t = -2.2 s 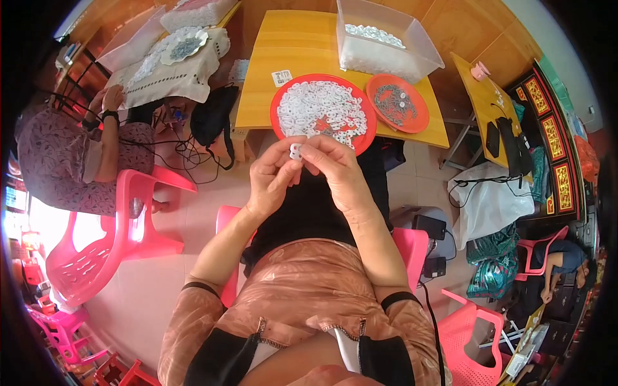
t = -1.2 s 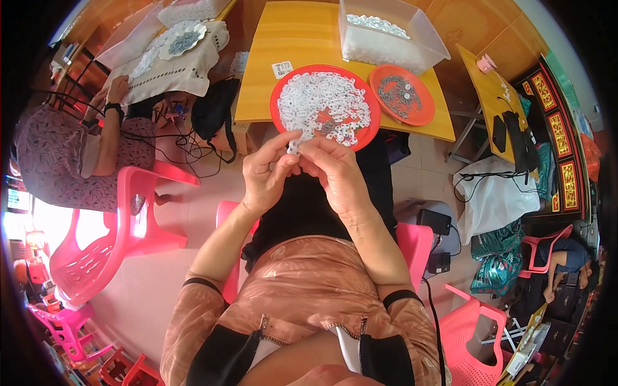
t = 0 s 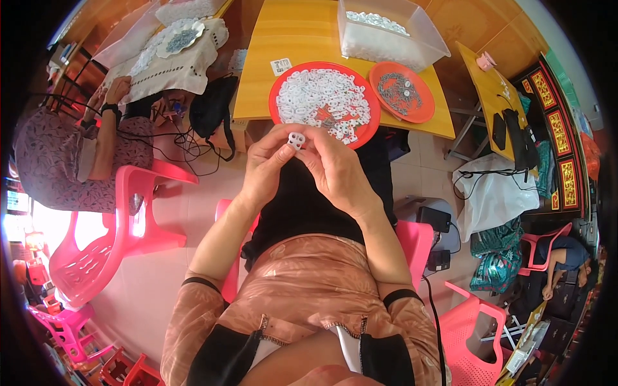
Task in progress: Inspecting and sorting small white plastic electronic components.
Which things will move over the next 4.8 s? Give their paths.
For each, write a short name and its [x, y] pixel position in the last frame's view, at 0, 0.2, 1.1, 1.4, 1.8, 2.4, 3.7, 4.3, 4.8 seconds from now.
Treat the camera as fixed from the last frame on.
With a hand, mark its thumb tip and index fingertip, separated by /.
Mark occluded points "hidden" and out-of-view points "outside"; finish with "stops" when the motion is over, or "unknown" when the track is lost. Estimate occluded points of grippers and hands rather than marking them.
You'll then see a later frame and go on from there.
left hand: [295, 148]/[303, 129] [291, 146]/[303, 131] [292, 148]/[312, 141] [291, 140]/[305, 129] [298, 149]/[313, 130] [290, 144]/[308, 134] [341, 120]/[337, 122] [232, 221]/[223, 218] [221, 237]/[213, 237]
right hand: [302, 153]/[306, 133] [300, 155]/[305, 140] [295, 158]/[304, 145] [307, 144]/[303, 144] [311, 142]/[301, 159] [320, 141]/[297, 156] [349, 172]/[339, 179] [349, 170]/[339, 176] [346, 177]/[341, 180]

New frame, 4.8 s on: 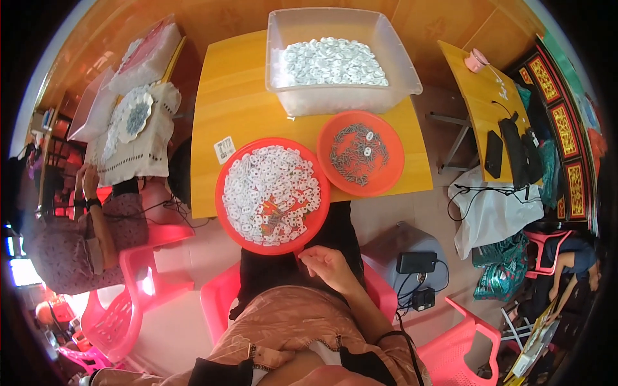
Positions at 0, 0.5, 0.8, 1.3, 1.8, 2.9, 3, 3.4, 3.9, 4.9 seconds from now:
left hand: [216, 304]/[210, 303] [218, 323]/[213, 322] [216, 342]/[211, 342] [226, 360]/[222, 360] [220, 362]/[216, 362] [279, 220]/[279, 215] [281, 212]/[280, 208] [288, 211]/[288, 207] [275, 207]/[277, 202] [294, 272]/[298, 272]
right hand: [305, 260]/[303, 260] [305, 260]/[301, 259] [301, 261]/[300, 264] [309, 256]/[305, 258] [304, 257]/[302, 258] [304, 260]/[304, 263] [303, 260]/[300, 261] [303, 262]/[299, 263] [300, 266]/[297, 266] [300, 276]/[301, 265]

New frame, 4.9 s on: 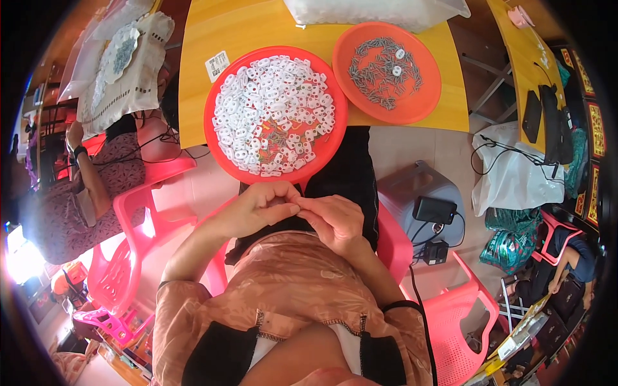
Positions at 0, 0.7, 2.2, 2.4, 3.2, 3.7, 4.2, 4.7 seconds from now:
small white plastic component: hidden hidden [265, 213] [265, 213] [274, 209] [282, 214] [278, 204] [279, 201]
tiny metal spring: hidden [317, 186] [274, 210] [274, 208] [278, 209] [284, 213] hidden hidden
left hand: [298, 208]/[302, 208] [308, 136]/[315, 129] [257, 224]/[264, 206] [259, 225]/[265, 207] [272, 214]/[274, 200] [278, 219]/[281, 209] [274, 209]/[277, 196] [276, 208]/[279, 196]
right hand: [304, 213]/[306, 200] [323, 191]/[324, 185] [280, 215]/[274, 207] [285, 211]/[278, 204] [288, 214]/[284, 204] [294, 216]/[290, 207] [299, 217]/[291, 204] [290, 209]/[286, 201]

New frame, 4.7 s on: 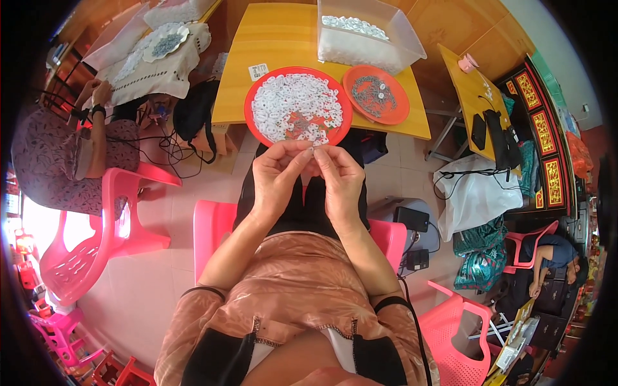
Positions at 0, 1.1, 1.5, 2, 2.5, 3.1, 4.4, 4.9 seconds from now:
small white plastic component: [312, 149] [271, 127] [269, 125] [263, 124] [268, 126] [266, 126] [259, 128] [256, 132]
left hand: [309, 153]/[311, 146] [268, 131]/[270, 123] [265, 130]/[268, 120] [256, 127]/[260, 117] [262, 130]/[265, 120] [260, 128]/[264, 119] [253, 130]/[257, 120] [251, 134]/[255, 122]
right hand: [321, 153]/[316, 151] [321, 118]/[321, 116] [337, 128]/[339, 125] [340, 130]/[341, 125] [341, 130]/[342, 124] [371, 126]/[364, 119] [387, 173]/[375, 174] [466, 291]/outside

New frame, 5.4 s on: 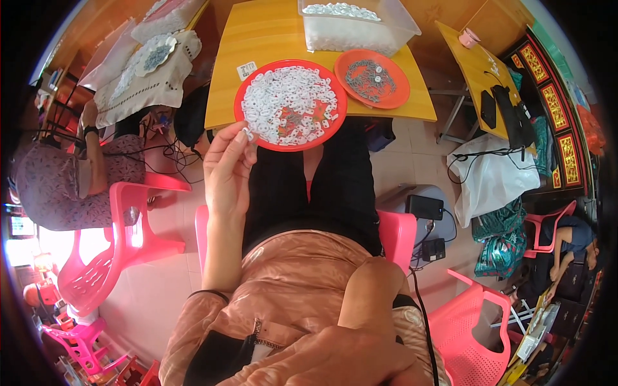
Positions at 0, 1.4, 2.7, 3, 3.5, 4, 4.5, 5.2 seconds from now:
small white plastic component: [248, 133] [241, 131] [239, 129] [232, 129] [244, 123] [244, 123] stops
left hand: [242, 136]/[245, 124] [235, 135]/[238, 122] [232, 131]/[235, 119] [225, 131]/[229, 119] [239, 127]/[241, 117] unknown
right hand: [477, 384]/outside [407, 211]/[355, 185] [389, 99]/[375, 111] [331, 104]/[330, 108] [321, 116]/[317, 116] [324, 109]/[322, 109] [318, 109]/[310, 104] [304, 98]/[305, 92]

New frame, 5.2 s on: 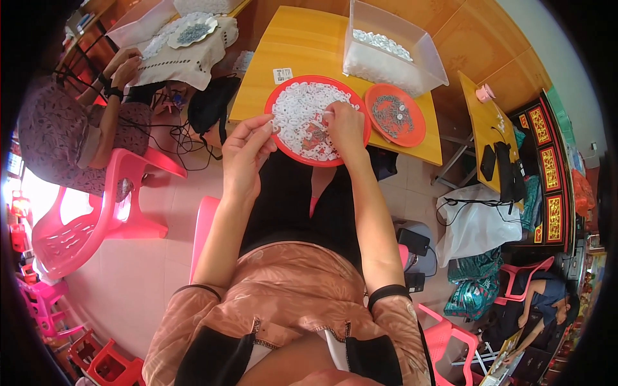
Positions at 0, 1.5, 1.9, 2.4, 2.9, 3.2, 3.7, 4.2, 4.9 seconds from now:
small white plastic component: [274, 123] [294, 138] [293, 137] [301, 143] [301, 141] [303, 138] [306, 145] [310, 149] [314, 162]
small white plastic component: hidden [304, 155] [305, 157] [315, 151] [311, 148] [321, 143] [319, 144] [315, 150] [319, 158]
left hand: [270, 126]/[273, 117] [284, 140]/[294, 125] [284, 138]/[292, 127] [295, 142]/[302, 134] [294, 142]/[301, 133] [295, 142]/[300, 133] [303, 148]/[304, 140] [307, 152]/[307, 142] [320, 167]/[331, 146]
right hand: [328, 117]/[330, 111] [313, 157]/[311, 145] [315, 158]/[311, 144] [322, 152]/[323, 142] [316, 154]/[315, 140] [328, 148]/[328, 135] [326, 150]/[325, 136] [324, 153]/[322, 139] [331, 158]/[341, 146]

